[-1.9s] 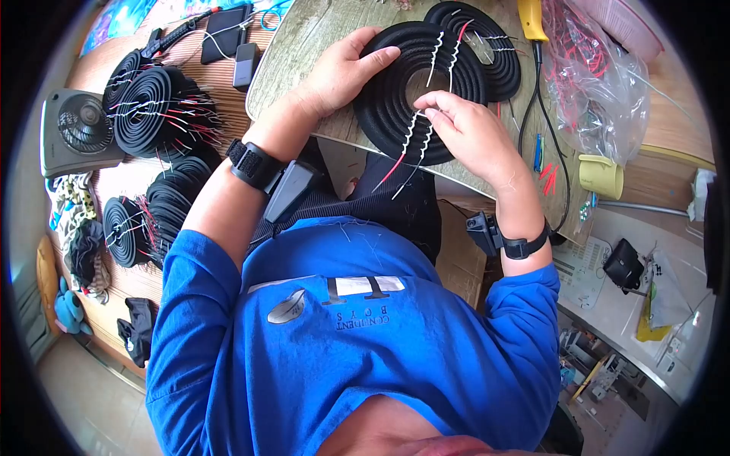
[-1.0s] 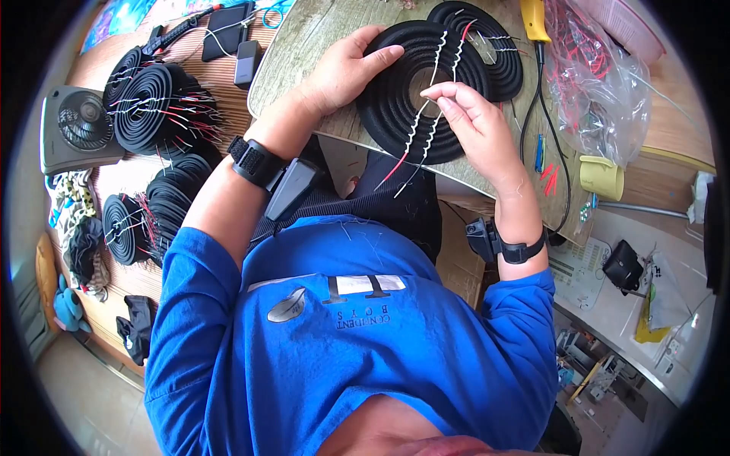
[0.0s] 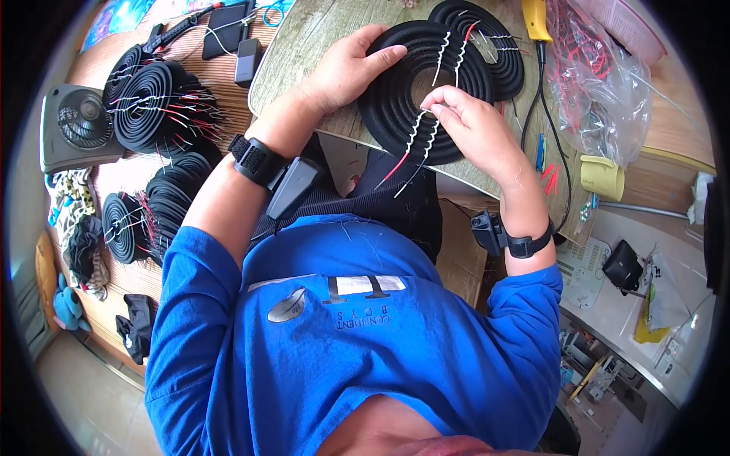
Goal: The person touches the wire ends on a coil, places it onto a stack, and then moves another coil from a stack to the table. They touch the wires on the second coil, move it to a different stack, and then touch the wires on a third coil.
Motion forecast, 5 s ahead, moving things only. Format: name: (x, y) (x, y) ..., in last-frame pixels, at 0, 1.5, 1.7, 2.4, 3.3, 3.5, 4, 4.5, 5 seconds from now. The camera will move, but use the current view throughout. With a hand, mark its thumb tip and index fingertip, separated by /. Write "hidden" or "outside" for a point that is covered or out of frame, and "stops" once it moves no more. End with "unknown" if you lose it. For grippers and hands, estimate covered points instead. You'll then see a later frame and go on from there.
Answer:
black ribbed coil with wire leads: (429, 90) (431, 88) (431, 88) (431, 89) (432, 91) (432, 91) (434, 86) (435, 83) outside
right hand: (437, 108)/(434, 105) (556, 114)/(556, 98) (533, 102)/(532, 93) (453, 82)/(454, 77) (532, 126)/(529, 117) (592, 151)/(585, 136) (459, 141)/(458, 136) (537, 134)/(527, 128) (559, 118)/(549, 113)

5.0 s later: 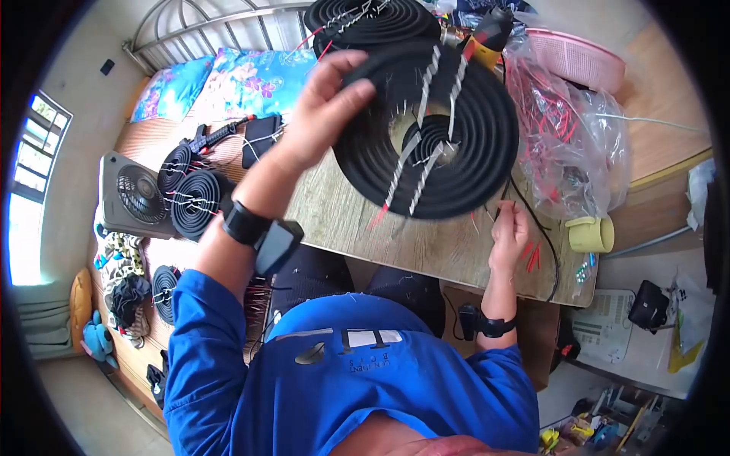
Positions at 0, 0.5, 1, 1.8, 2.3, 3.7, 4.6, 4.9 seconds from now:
black ribbed coil with wire leads: (424, 131) outside (379, 13) (369, 6) stops
left hand: (367, 84)/(366, 62) outside outside (356, 19)/outside (357, 20)/(353, 4) (363, 161)/(368, 158) outside outside
right hand: (509, 206)/(502, 204) (498, 201)/(489, 201) (488, 195)/(481, 193) (394, 51)/(405, 51) (433, 53)/(432, 52) (444, 184)/(455, 170) (439, 188)/(450, 166) (440, 187)/(449, 166)

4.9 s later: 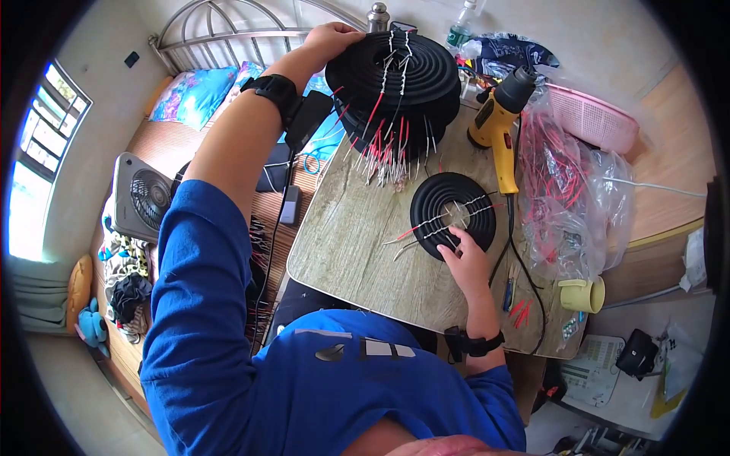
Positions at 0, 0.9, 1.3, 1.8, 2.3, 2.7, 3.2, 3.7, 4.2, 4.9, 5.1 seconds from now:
black ribbed coil with wire leads: (454, 215) (454, 215) (454, 215) (454, 213) (423, 233) (393, 259) stops
left hand: (363, 34)/(357, 36) (277, 94)/(283, 103) (272, 142)/(265, 133) (314, 153)/(314, 145) (366, 208)/(374, 204) (372, 234)/(379, 225) stops
right hand: (442, 249)/(453, 229) (438, 251)/(455, 228) (436, 254)/(455, 229) (437, 252)/(456, 229) (413, 281)/(430, 253) (395, 295)/(403, 272) (433, 245)/(435, 231) stops

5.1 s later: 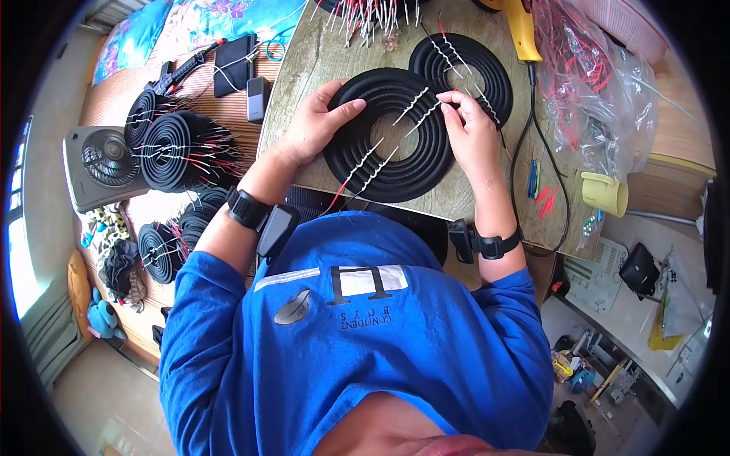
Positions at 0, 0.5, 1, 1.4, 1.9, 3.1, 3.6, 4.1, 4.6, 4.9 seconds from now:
black ribbed coil with wire leads: (390, 135) (395, 135) (394, 133) (393, 133) (393, 131) (393, 129) (392, 111) (390, 112) stops
left hand: (363, 102)/(366, 89) (366, 102)/(365, 90) (363, 100)/(363, 89) (364, 100)/(362, 89) (363, 101)/(361, 90) (363, 95)/(361, 87) (344, 80)/(352, 78) (347, 84)/(352, 79) (350, 86)/(350, 78) (351, 85)/(347, 76)
right hand: (445, 106)/(444, 96) (453, 102)/(447, 92) (498, 104)/(493, 90) (486, 109)/(482, 94) (443, 111)/(444, 100) (451, 130)/(444, 120) (422, 158)/(414, 145) (407, 144)/(402, 121) (410, 145)/(404, 132) (407, 145)/(398, 135)

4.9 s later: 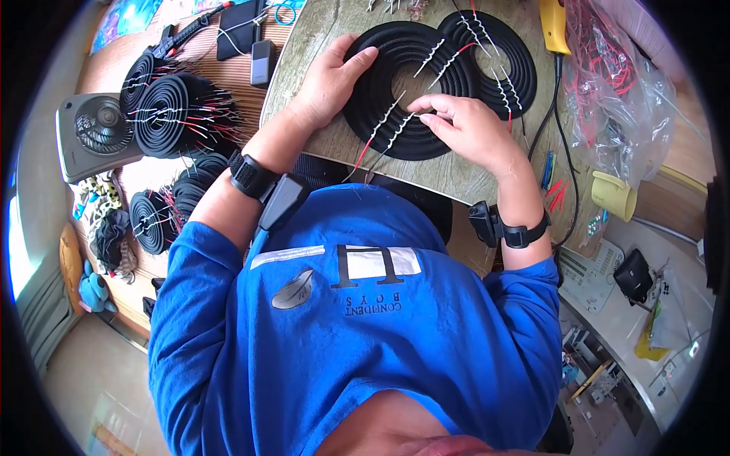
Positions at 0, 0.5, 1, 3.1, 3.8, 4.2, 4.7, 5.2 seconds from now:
left hand: (375, 49)/(368, 39) (378, 49)/(370, 40) (377, 50)/(370, 42) (374, 47)/(378, 45) (374, 48)/(378, 44) (360, 41)/(371, 40) stops
right hand: (429, 118)/(420, 107) (426, 119)/(417, 111) (423, 117)/(417, 108) (472, 91)/(468, 79) (474, 79)/(473, 78) (457, 124)/(464, 111) (409, 129)/(411, 113) (453, 121)/(449, 109)

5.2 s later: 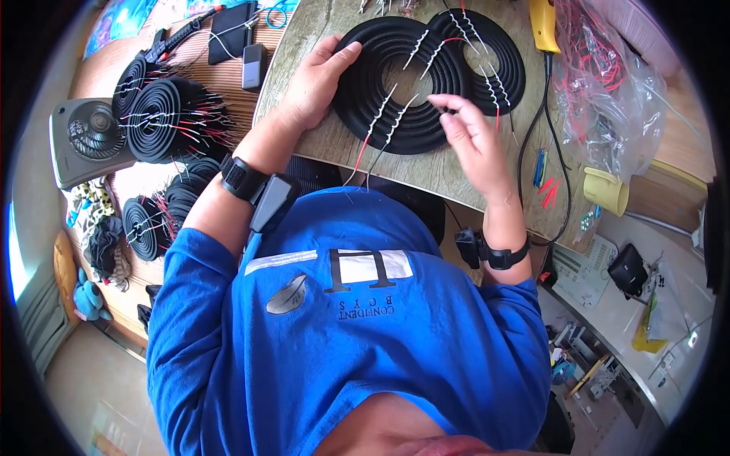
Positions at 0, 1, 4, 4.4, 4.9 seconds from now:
black ribbed coil with wire leads: (404, 83) (402, 85) hidden (364, 77) (363, 74)
black ribbed coil with wire leads: (478, 60) (478, 61) (478, 89) stops
right hand: (444, 120)/(440, 109) (494, 98)/(494, 88) (518, 126)/(519, 115) (504, 130)/(504, 120) (500, 93)/(529, 89)

